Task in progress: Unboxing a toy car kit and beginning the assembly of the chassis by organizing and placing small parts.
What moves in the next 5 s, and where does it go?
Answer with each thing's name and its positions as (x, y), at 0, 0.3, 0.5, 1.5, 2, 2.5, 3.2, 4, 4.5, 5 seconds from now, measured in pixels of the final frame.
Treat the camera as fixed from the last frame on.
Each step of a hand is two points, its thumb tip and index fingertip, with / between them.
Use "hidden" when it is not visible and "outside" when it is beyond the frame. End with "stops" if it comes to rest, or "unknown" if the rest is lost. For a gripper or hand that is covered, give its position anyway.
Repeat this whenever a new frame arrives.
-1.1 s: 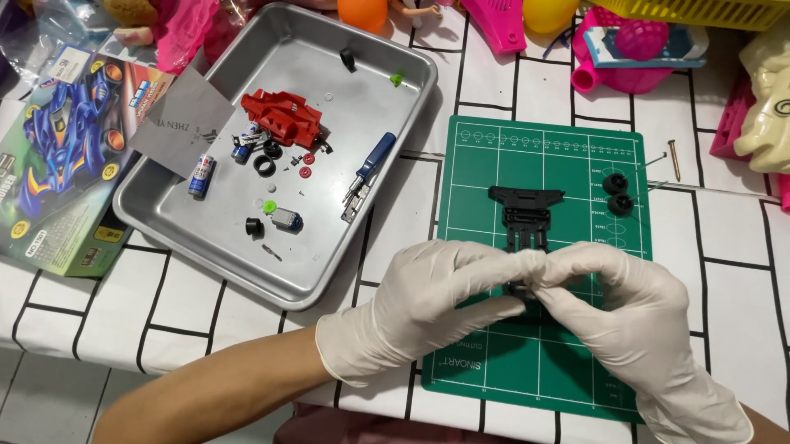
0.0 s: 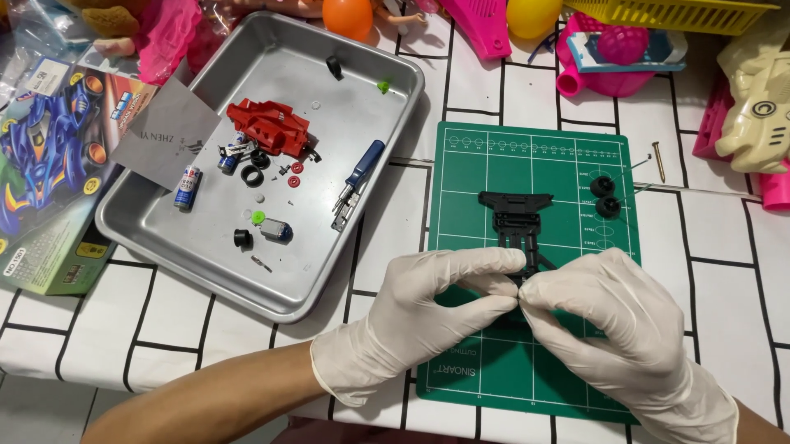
left hand: (513, 304)/(512, 258) (510, 351)/(514, 226) (504, 350)/(509, 227) (502, 344)/(510, 233) (503, 347)/(511, 235) (510, 343)/(509, 232) stops
right hand: (526, 292)/(534, 292) (537, 283)/(538, 272) (526, 285)/(524, 279) (523, 274)/(519, 270) (522, 275)/(513, 262) (531, 274)/(519, 252) (521, 281)/(511, 254) (535, 279)/(516, 254) (538, 280)/(518, 254) (571, 263)/(551, 238)

